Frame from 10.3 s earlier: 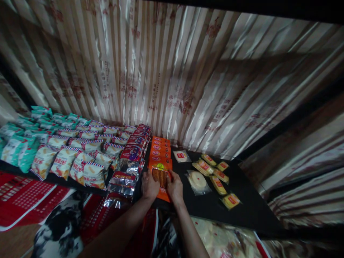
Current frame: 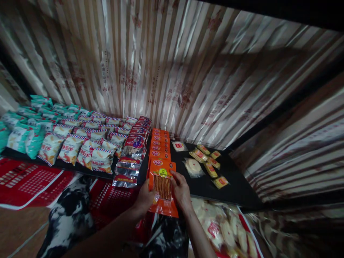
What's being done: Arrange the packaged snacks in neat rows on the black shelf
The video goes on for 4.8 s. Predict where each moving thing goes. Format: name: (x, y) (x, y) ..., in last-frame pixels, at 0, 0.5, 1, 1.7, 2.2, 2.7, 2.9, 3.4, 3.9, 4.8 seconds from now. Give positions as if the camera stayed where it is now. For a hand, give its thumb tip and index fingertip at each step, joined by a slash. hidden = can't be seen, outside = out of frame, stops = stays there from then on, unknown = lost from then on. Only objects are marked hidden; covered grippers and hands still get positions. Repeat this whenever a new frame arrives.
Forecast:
orange snack stick packet: (162, 188) (161, 180) (161, 181) (165, 182) (166, 181) (165, 181) (164, 181) (162, 179) (157, 176) (156, 175)
left hand: (155, 191)/(156, 180) (152, 183)/(148, 172) (154, 191)/(153, 177) (165, 172)/(165, 164) (169, 175)/(164, 164) (170, 175)/(165, 164) (170, 175)/(165, 164) (167, 173)/(163, 163) (163, 170)/(160, 160) (162, 170)/(159, 159)
right hand: (172, 178)/(170, 172) (169, 173)/(167, 167) (169, 174)/(167, 168) (169, 174)/(166, 169) (170, 165)/(171, 160) (169, 162)/(170, 159) (170, 159)/(171, 156) (168, 157)/(167, 155) (164, 154)/(164, 153) (162, 153)/(163, 148)

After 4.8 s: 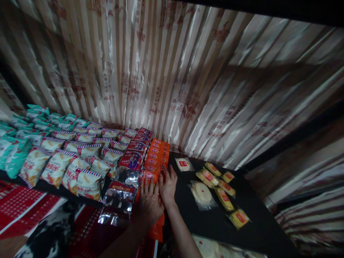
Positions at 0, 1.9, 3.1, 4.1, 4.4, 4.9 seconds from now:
red plastic basket with white rim: (107, 236) (107, 236) (107, 236) (108, 247) (91, 234) (91, 234)
left hand: (162, 198)/(159, 182) (164, 200)/(159, 182) outside outside outside outside

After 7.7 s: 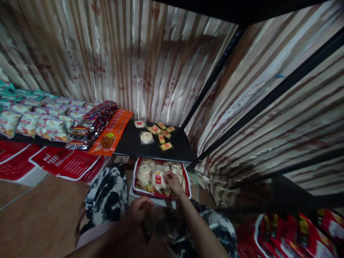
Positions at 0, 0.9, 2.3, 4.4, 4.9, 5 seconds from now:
red basket of wrapped round cakes: (161, 179) (160, 179) (149, 179) (154, 180) stops
round white cake in clear wrapper with red label: (158, 179) (157, 182) (145, 182) (143, 189) hidden hidden
left hand: (148, 205)/(151, 208) (142, 198)/(146, 192) (133, 198)/(135, 198) unknown
right hand: (164, 176)/(165, 178) (161, 176)/(164, 179) (152, 175)/(151, 175) (159, 176)/(154, 175) (143, 162)/(140, 162) (139, 162)/(137, 160)

